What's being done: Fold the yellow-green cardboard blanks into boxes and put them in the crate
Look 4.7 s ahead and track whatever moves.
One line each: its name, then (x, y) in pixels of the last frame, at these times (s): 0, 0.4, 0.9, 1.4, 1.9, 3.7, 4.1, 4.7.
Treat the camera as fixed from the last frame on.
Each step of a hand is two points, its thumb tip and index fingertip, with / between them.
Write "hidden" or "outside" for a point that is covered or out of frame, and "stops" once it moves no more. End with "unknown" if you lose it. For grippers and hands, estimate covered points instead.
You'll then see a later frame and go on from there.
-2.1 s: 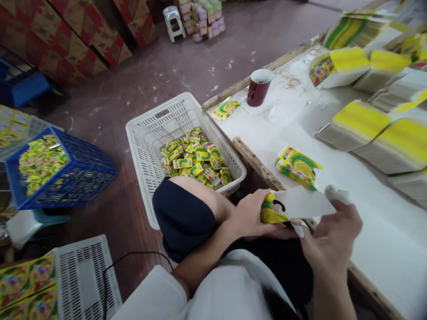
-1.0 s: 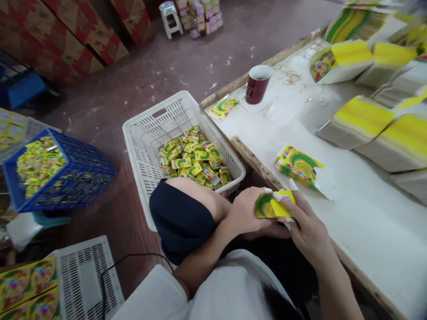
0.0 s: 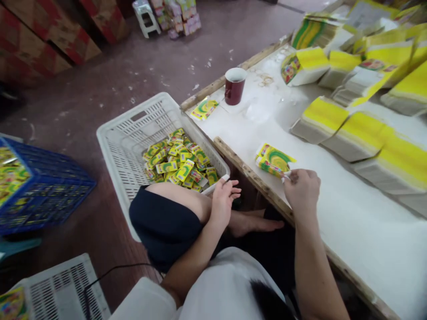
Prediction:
yellow-green cardboard box: (276, 160) (279, 159) (224, 195) (244, 197) (257, 203) hidden hidden hidden
yellow-green cardboard box: hidden hidden (273, 161) (273, 161) (273, 161) (275, 158) (233, 191) (248, 195)
left hand: (232, 181)/(228, 179) (236, 186)/(234, 183) (213, 188)/(230, 186) (233, 188)/(239, 186) (265, 220)/(253, 189) (220, 179)/(222, 173) (226, 195)/(240, 177) (234, 193)/(233, 182)
right hand: (284, 176)/(286, 173) (282, 172)/(293, 169) (234, 213)/(239, 206) (267, 202)/(261, 199) (271, 203)/(300, 180) (283, 171)/(288, 169) (251, 202)/(258, 191) (269, 199)/(261, 195)

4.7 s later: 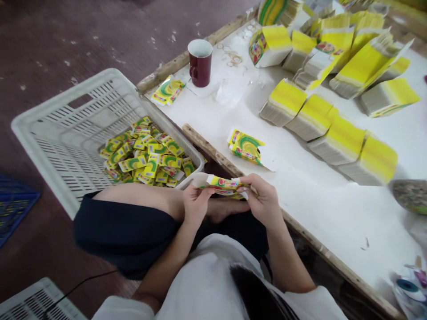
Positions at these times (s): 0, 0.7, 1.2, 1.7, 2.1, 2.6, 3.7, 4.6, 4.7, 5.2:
yellow-green cardboard box: (223, 186) (232, 200) (229, 185) (231, 191) (231, 193) (221, 180) hidden hidden hidden hidden
yellow-green cardboard box: (246, 146) (246, 146) (246, 146) (246, 146) (246, 146) (246, 146) (191, 189) (229, 193) (231, 191) (233, 195)
left hand: (208, 186)/(207, 174) (236, 208)/(233, 183) (225, 196)/(222, 174) (227, 204)/(229, 182) (226, 205)/(228, 181) (219, 191)/(206, 169) (178, 186)/(204, 177) (236, 210)/(218, 171) (240, 211)/(228, 178) (240, 208)/(232, 179)
right hand: (243, 187)/(235, 184) (232, 190)/(229, 172) (238, 190)/(232, 170) (239, 199)/(232, 190) (242, 204)/(234, 195) (241, 186)/(247, 163) (204, 212)/(209, 195) (248, 193)/(239, 196) (243, 195)/(238, 192) (233, 189)/(224, 171)

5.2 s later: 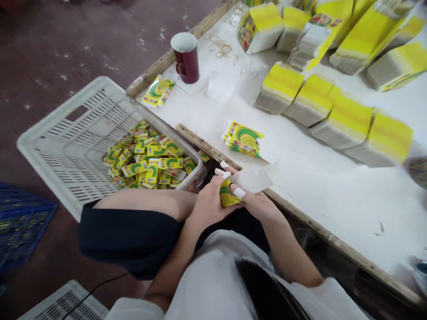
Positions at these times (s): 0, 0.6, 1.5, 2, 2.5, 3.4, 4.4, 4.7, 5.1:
yellow-green cardboard box: (231, 191) (228, 183) (137, 164) hidden hidden hidden hidden hidden hidden
yellow-green cardboard box: (244, 140) (244, 140) (243, 139) (239, 144) (197, 185) (227, 188) (227, 191) (220, 182) hidden
left hand: (240, 204)/(229, 175) (225, 194)/(218, 174) (177, 170)/(190, 167) (207, 180)/(212, 163) (194, 189)/(214, 175) (237, 202)/(224, 173) (233, 200)/(222, 176) (223, 191)/(207, 168) (198, 170)/(194, 167)
right hand: (230, 185)/(220, 168) (239, 186)/(229, 170) (256, 152)/(259, 146) (248, 165)/(256, 156) (212, 199)/(211, 189) (241, 187)/(254, 160) (237, 199)/(225, 192) (229, 190)/(234, 162) (254, 153)/(258, 146)

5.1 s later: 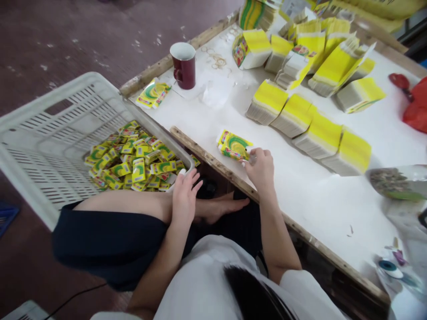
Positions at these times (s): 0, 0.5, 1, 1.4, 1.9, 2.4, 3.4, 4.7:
yellow-green cardboard box: (236, 146) (203, 186) (204, 186) (223, 183) (222, 201) (220, 188) (124, 160) hidden
yellow-green cardboard box: hidden (234, 148) (234, 148) (234, 148) (234, 148) (234, 148) (237, 146) (184, 194)
left hand: (191, 174)/(188, 171) (195, 202)/(205, 178) (193, 193)/(203, 181) (202, 198)/(190, 168) (232, 211)/(225, 184) (218, 201)/(215, 177) (162, 179)/(181, 169) (164, 188)/(186, 184)
right hand: (245, 160)/(249, 154) (219, 196)/(224, 185) (214, 197)/(211, 188) (247, 183)/(238, 186) (222, 191)/(218, 176) (231, 192)/(221, 175) (245, 159)/(249, 153) (197, 214)/(202, 199)

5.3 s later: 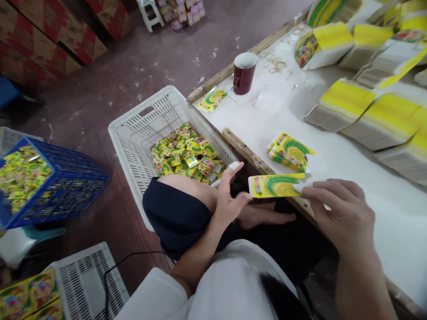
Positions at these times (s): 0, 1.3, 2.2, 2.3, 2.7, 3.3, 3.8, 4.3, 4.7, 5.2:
yellow-green cardboard box: (276, 185) (265, 197) hidden hidden hidden hidden hidden hidden hidden hidden
yellow-green cardboard box: (291, 151) (291, 151) (289, 150) (291, 150) (260, 171) (249, 187) (270, 194) (267, 193) (267, 201) (259, 193)
left hand: (255, 197)/(242, 164) (273, 215)/(267, 187) (240, 171)/(235, 167) (245, 173)/(240, 170) (230, 190)/(243, 169) (250, 195)/(246, 180) (279, 222)/(263, 172) (277, 212)/(265, 179) (270, 212)/(272, 187) (262, 206)/(259, 176)
right hand: (307, 193)/(296, 195) (277, 206)/(264, 194) (300, 166)/(305, 162) (298, 167)/(307, 163) (273, 189)/(281, 184) (265, 197)/(275, 195) (299, 198)/(293, 206) (285, 193)/(303, 168) (274, 191)/(257, 186) (265, 200)/(258, 177)

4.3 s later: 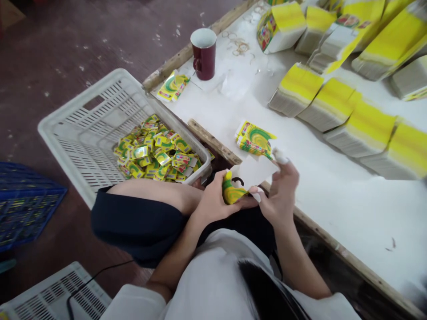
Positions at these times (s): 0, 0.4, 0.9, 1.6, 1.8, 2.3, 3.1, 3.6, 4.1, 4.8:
yellow-green cardboard box: (236, 186) (237, 193) (230, 186) (231, 181) (162, 161) (163, 156) (163, 156) (163, 156) (163, 156) hidden
yellow-green cardboard box: (256, 140) (256, 140) (256, 140) (256, 140) (256, 139) (261, 139) (230, 179) (236, 190) (238, 181) (178, 166)
left hand: (246, 203)/(233, 172) (241, 203)/(240, 179) (233, 198)/(227, 170) (237, 193)/(218, 164) (166, 172)/(180, 161) (218, 178)/(216, 163) (194, 180)/(204, 163) (244, 201)/(232, 174) (231, 194)/(231, 170) (189, 178)/(194, 162)
right hand: (250, 184)/(265, 158) (241, 184)/(226, 181) (234, 193)/(226, 171) (236, 196)/(245, 164) (262, 159)/(265, 151) (262, 158)/(275, 154) (258, 182)/(252, 185) (240, 182)/(236, 164) (244, 187)/(241, 166) (253, 166)/(263, 145)

